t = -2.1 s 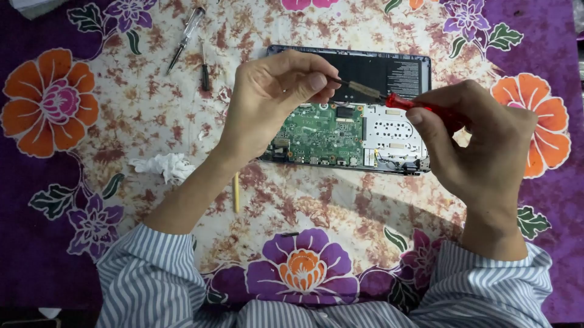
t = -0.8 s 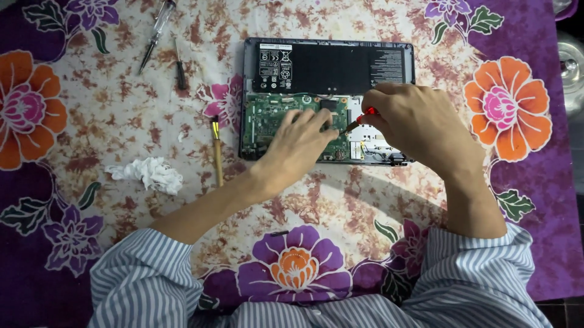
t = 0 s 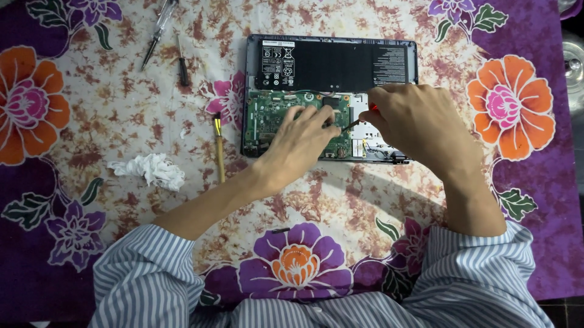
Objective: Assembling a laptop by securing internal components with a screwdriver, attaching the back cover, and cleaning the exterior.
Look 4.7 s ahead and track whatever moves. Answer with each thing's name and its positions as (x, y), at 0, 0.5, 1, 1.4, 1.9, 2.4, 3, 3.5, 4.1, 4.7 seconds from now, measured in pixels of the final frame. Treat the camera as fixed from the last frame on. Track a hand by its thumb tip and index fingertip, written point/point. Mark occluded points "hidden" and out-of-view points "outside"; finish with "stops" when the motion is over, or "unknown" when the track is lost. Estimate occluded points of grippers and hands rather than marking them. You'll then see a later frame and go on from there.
red-handled screwdriver: (364, 115) (361, 110) (358, 105) (352, 106) (364, 109) (360, 109) (362, 111) (365, 119) (367, 112) (361, 127)
left hand: (320, 139)/(338, 133) (365, 125)/(358, 110) (369, 125)/(363, 119) (359, 127)/(361, 108) (366, 124)/(377, 74) (365, 127)/(376, 75) (368, 131)/(374, 53) (366, 131)/(386, 65) (348, 100)/(358, 73) (344, 131)/(346, 119)
right hand: (363, 113)/(389, 118) (357, 107)/(368, 107) (375, 109)/(381, 117) (355, 109)/(364, 113) (361, 117)/(377, 110) (360, 113)/(374, 113) (355, 114)/(371, 109) (352, 130)/(358, 105) (374, 110)/(378, 110) (370, 130)/(367, 124)

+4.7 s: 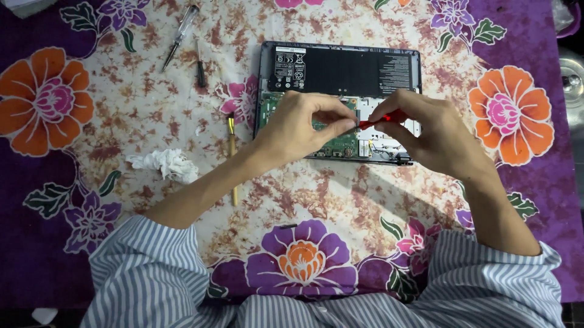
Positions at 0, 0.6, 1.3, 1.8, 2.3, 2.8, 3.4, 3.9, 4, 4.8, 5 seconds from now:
red-handled screwdriver: (369, 123) (375, 122) (379, 112) (382, 109) (382, 108) (378, 110) (316, 124) (296, 130) (294, 129) (284, 122) (284, 121)
left hand: (352, 127)/(355, 116) (327, 112)/(332, 102) (319, 114)/(327, 100) (321, 114)/(329, 101) (320, 109)/(325, 94) (320, 106)/(320, 89) (295, 133)/(290, 105) (287, 137)/(295, 105) (287, 137)/(295, 105) (290, 141)/(286, 105) (291, 144)/(288, 92)
right hand: (377, 126)/(374, 120) (386, 128)/(388, 126) (393, 115)/(393, 113) (400, 110)/(397, 109) (394, 114)/(401, 110) (391, 116)/(396, 112) (307, 132)/(303, 120) (289, 139)/(286, 128) (288, 138)/(284, 128) (272, 138)/(275, 120) (277, 134)/(278, 124)

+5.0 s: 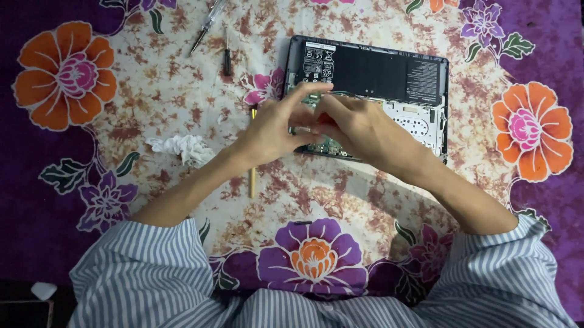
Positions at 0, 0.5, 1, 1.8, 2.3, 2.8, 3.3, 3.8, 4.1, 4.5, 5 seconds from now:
red-handled screwdriver: (323, 119) (322, 126) (313, 131) (313, 133) (311, 136) (311, 134) (314, 128) hidden hidden hidden hidden
left hand: (325, 143)/(331, 90) (327, 141)/(336, 91) (316, 153)/(322, 113) (304, 142)/(317, 119) (306, 142)/(310, 128) (315, 152)/(320, 116) (324, 143)/(328, 96) (329, 139)/(332, 84) (327, 146)/(335, 88) (328, 148)/(339, 91) (319, 137)/(343, 97)
right hand: (314, 131)/(317, 121) (321, 136)/(324, 127) (314, 132)/(328, 131) (319, 125)/(331, 129) (320, 132)/(322, 132) (324, 124)/(340, 130) (325, 122)/(330, 125) (316, 129)/(326, 121) (316, 136)/(324, 127) (317, 135)/(324, 127) (322, 127)/(342, 127)

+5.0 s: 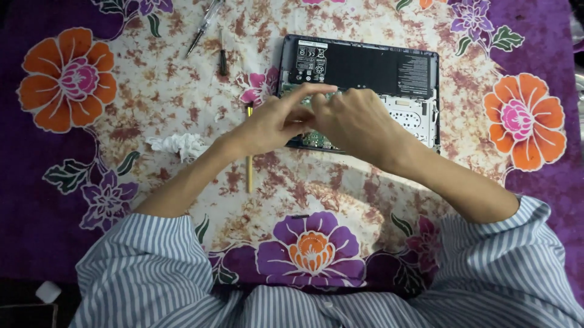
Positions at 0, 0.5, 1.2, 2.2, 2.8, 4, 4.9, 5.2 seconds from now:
red-handled screwdriver: hidden hidden hidden hidden hidden (317, 124) (237, 75) (230, 108)
wooden-handled paintbrush: (249, 164) (249, 164) (249, 164) (249, 164) (249, 164) (249, 164) (249, 164) (241, 142)
left hand: (310, 130)/(331, 89) (304, 135)/(318, 83) (312, 125)/(309, 83) (311, 131)/(321, 78) (313, 131)/(321, 79) (310, 131)/(319, 91) (247, 87)/(236, 47) (243, 123)/(234, 86)
right hand: (312, 120)/(332, 120) (311, 121)/(315, 115) (298, 111)/(302, 93) (312, 121)/(314, 115) (313, 123)/(312, 117) (310, 131)/(334, 129) (281, 147)/(273, 155) (251, 171)/(249, 173)

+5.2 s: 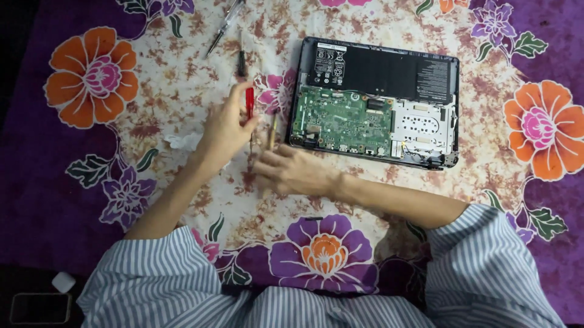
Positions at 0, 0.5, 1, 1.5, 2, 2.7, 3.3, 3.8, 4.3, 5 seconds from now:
wooden-handled paintbrush: (271, 146) (365, 109) (342, 54) (328, 15) (321, 9) outside outside outside (459, 1) (452, 9)
left hand: (262, 125)/(255, 88) (258, 152)/(255, 112) (265, 146)/(267, 132) (300, 63)/(298, 34) (298, 75)/(290, 34) (305, 73)/(296, 36) (301, 75)/(301, 35) (306, 72)/(304, 36) (309, 68)/(306, 38) (307, 75)/(307, 43)
right hand: (269, 173)/(268, 175) (354, 114)/(349, 111) (335, 58)/(327, 71) (320, 23)/(319, 30) (314, 23)/(313, 30) (323, 9)/(322, 15) outside/(373, 15) (394, 2)/(389, 14) (449, 7)/(441, 20) (441, 19)/(430, 28)

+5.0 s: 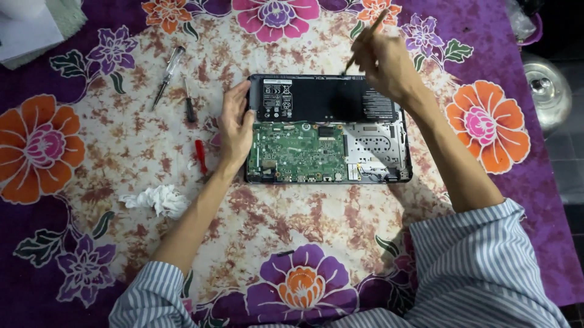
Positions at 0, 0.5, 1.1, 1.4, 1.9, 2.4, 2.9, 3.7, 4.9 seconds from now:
wooden-handled paintbrush: (365, 43) (380, 31) (405, 41) (417, 46) (420, 64) (417, 60) (427, 45) (422, 101) (422, 116)
right hand: (364, 47)/(357, 56) (375, 30)/(375, 40) (399, 40)/(399, 54) (417, 43)/(414, 58) (423, 65)/(415, 78) (415, 61)/(415, 76) (419, 45)/(420, 60) (415, 101)/(413, 115) (411, 123)/(412, 133)

